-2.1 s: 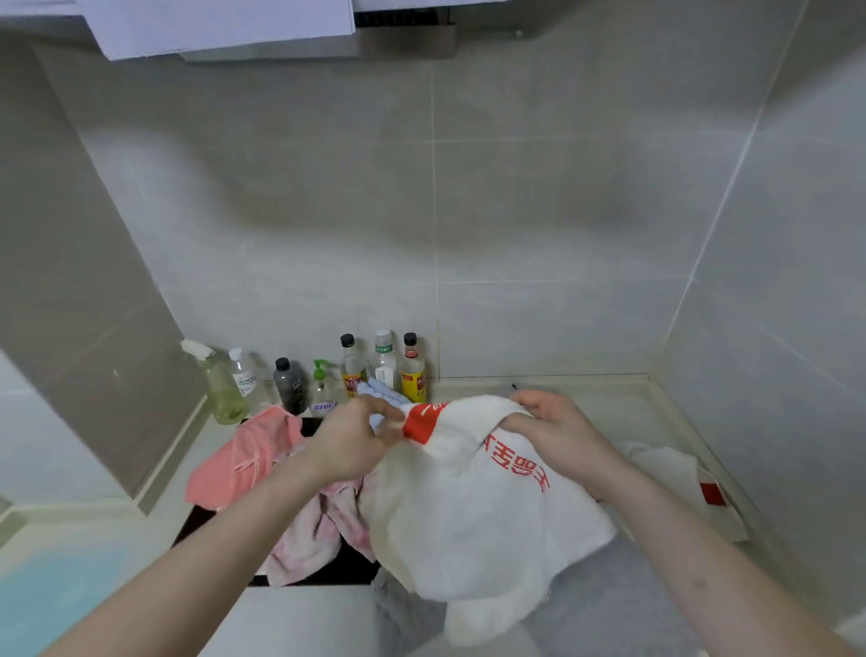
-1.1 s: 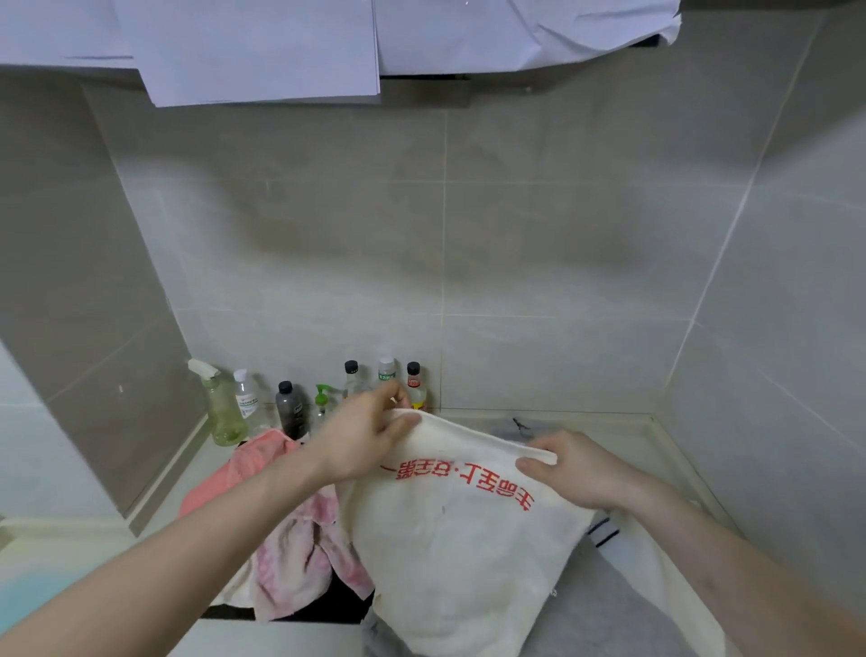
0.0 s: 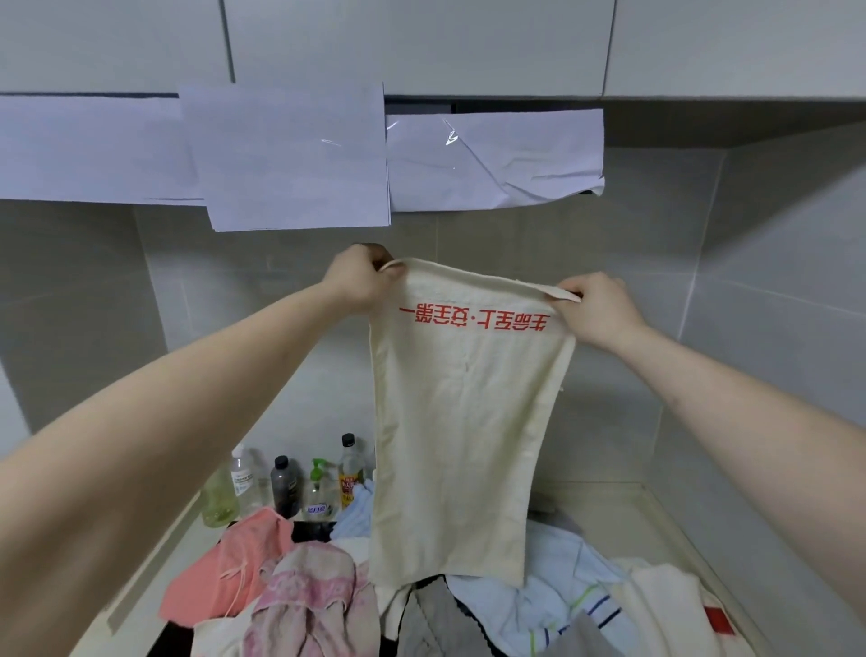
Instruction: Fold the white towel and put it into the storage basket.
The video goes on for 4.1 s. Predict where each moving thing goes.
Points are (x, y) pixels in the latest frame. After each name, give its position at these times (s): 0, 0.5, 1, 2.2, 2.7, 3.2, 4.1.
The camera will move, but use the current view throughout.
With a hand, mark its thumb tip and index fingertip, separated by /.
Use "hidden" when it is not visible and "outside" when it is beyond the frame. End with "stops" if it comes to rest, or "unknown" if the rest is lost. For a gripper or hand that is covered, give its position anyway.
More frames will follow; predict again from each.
white towel with red lettering: (460, 427) (445, 519) outside (443, 575) (433, 636) (441, 595) (440, 617)
left hand: (399, 263)/(393, 279) (374, 382)/(341, 406) (297, 366)/(248, 407) (371, 410)/(371, 417) (361, 538)/(361, 540) (373, 470)/(375, 471) (367, 643)/(375, 645)
right hand: (554, 296)/(552, 316) (566, 393)/(589, 430) (577, 404)/(595, 440) (539, 418)/(523, 423) (540, 545)/(516, 545) (526, 483)/(507, 481) (525, 642)/(507, 634)

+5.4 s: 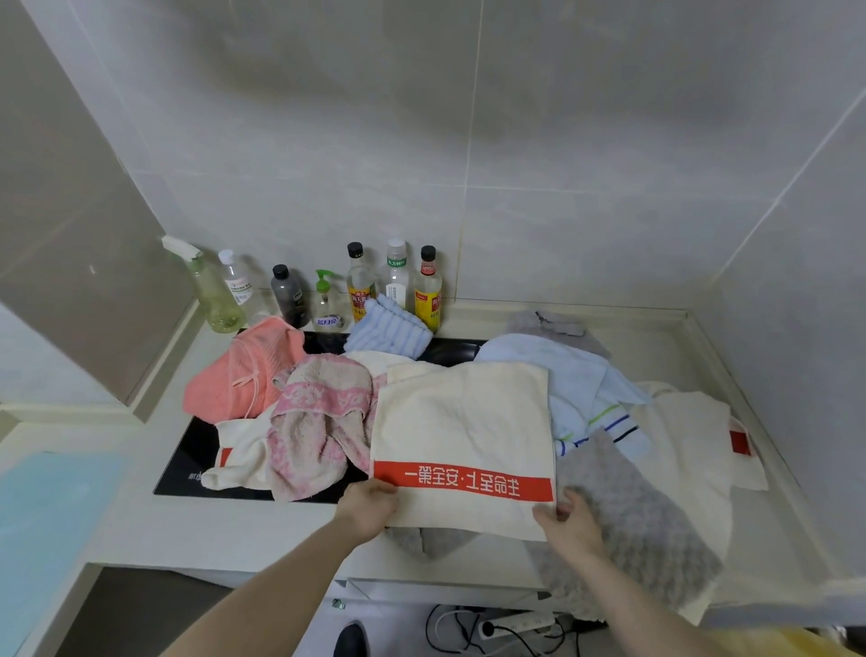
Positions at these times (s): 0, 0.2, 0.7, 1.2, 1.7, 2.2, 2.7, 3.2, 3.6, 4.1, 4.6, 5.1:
white towel with red lettering: (463, 444) (462, 446) (472, 469) (474, 524) (476, 484) (469, 479) (469, 480) (475, 483) (505, 535) (458, 543) (451, 547) (451, 546)
left hand: (393, 498)/(396, 490) (395, 498)/(400, 485) (378, 516)/(394, 511) (387, 572)/(396, 572) (393, 498)/(391, 483) (385, 457)/(375, 452) (391, 466)/(384, 464) (400, 471)/(396, 471) (417, 513)/(423, 513) (403, 520)/(413, 518) (391, 526)/(404, 527) (432, 532)/(408, 517)
right hand: (537, 507)/(564, 490) (540, 508)/(546, 503) (576, 538)/(572, 539) (579, 567)/(577, 552) (553, 467)/(557, 464) (542, 440)/(554, 438) (535, 455)/(544, 458) (543, 458)/(545, 449) (570, 494)/(575, 476) (485, 506)/(482, 495) (429, 525)/(424, 515) (477, 555)/(466, 527)

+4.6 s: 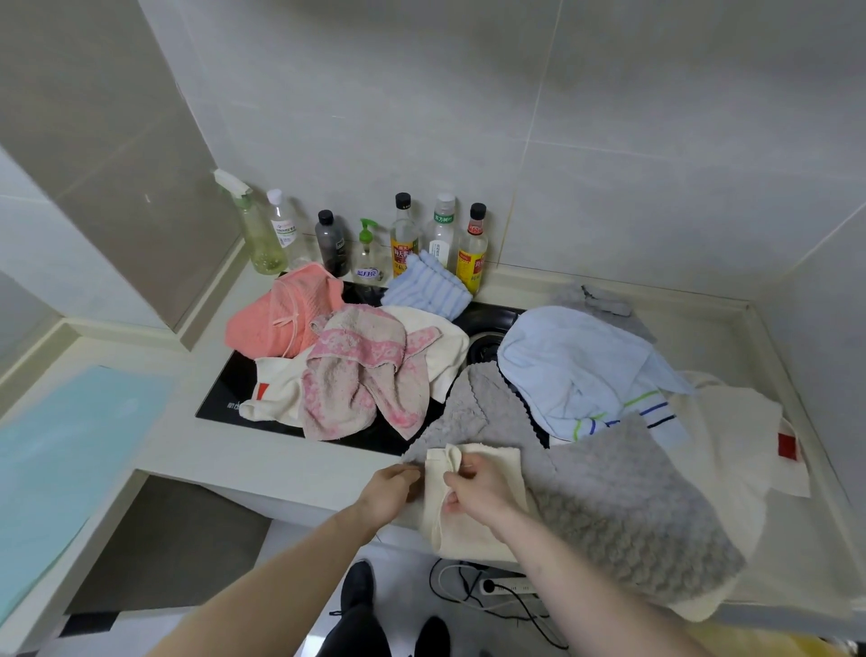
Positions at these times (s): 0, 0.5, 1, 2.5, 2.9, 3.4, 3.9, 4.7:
white towel with red lettering: (471, 504) (471, 503) (474, 503) (494, 484) (497, 492) (493, 501) (493, 503) (485, 496)
left hand: (415, 476)/(426, 478) (454, 487)/(431, 470) (455, 465)/(442, 460) (453, 448)/(460, 433) (457, 477)/(472, 466) (452, 523)/(475, 506) (464, 507)/(452, 476) (458, 508)/(441, 487)
right hand: (451, 480)/(448, 471) (496, 516)/(488, 488) (502, 483)/(522, 458) (533, 459)/(524, 445) (533, 490)/(527, 474) (539, 519)/(528, 509) (520, 514)/(522, 509) (519, 509)/(523, 484)

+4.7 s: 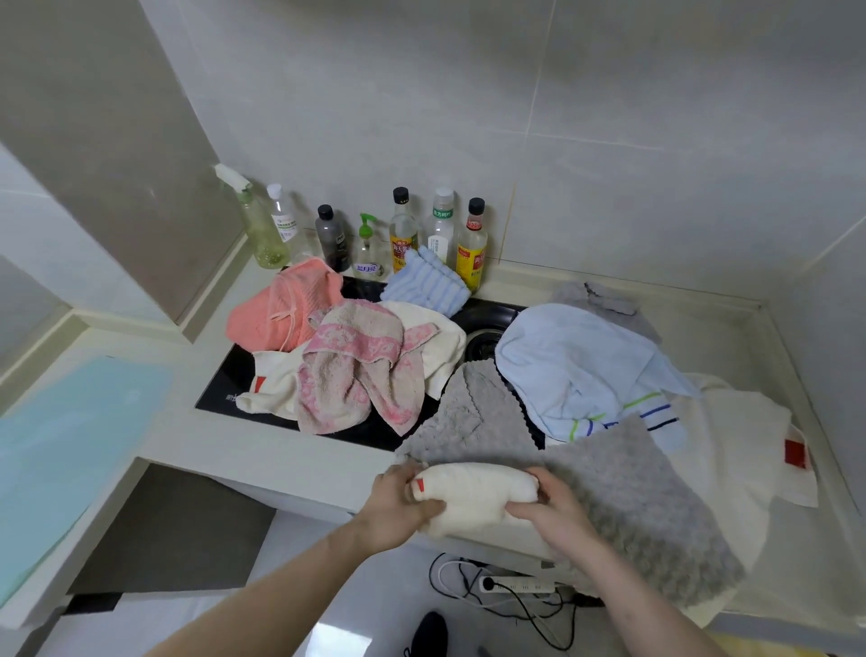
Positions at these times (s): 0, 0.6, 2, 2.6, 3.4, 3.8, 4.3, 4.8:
white towel with red lettering: (474, 494) (279, 531) hidden hidden hidden hidden hidden hidden
left hand: (445, 506)/(430, 485) (229, 554)/(222, 528) unknown
right hand: (507, 509)/(512, 484) (316, 525)/(313, 488) unknown

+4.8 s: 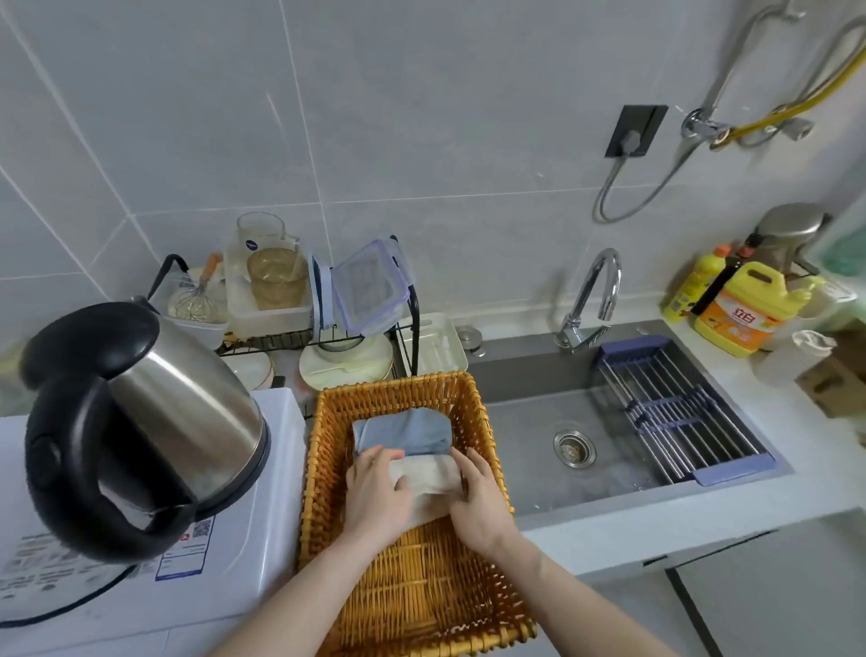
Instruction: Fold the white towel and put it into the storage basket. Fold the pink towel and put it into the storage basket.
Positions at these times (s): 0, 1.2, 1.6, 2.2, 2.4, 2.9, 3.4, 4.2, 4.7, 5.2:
left hand: (400, 474)/(402, 451) outside unknown

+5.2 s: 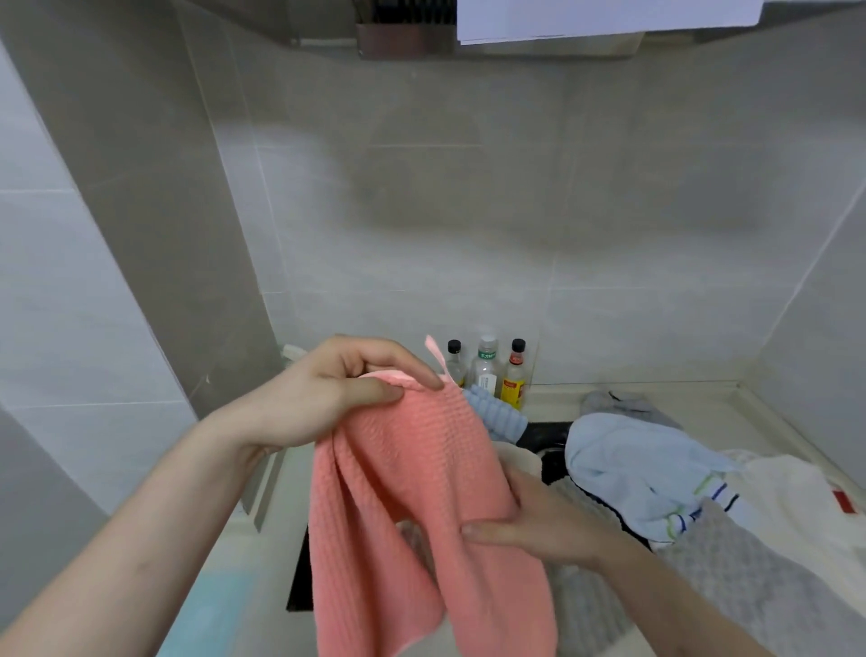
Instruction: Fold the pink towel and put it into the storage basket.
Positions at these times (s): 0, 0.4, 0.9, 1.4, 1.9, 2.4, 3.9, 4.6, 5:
coral pink towel: (426, 494) (465, 513) (566, 601) outside (661, 627) (702, 621) (690, 389) (673, 325) (676, 346)
left hand: (401, 391)/(434, 385) (359, 424)/(415, 410) (493, 602)/(508, 549) outside (674, 638)/(681, 621) (782, 557)/(746, 546) (640, 150)/(660, 179) (666, 90)/(680, 93) (670, 92)/(676, 106)
right hand: (458, 527)/(462, 456) (558, 530)/(589, 536) (657, 585)/(666, 573) outside (792, 644)/(814, 640) (812, 627)/(776, 556) outside outside outside

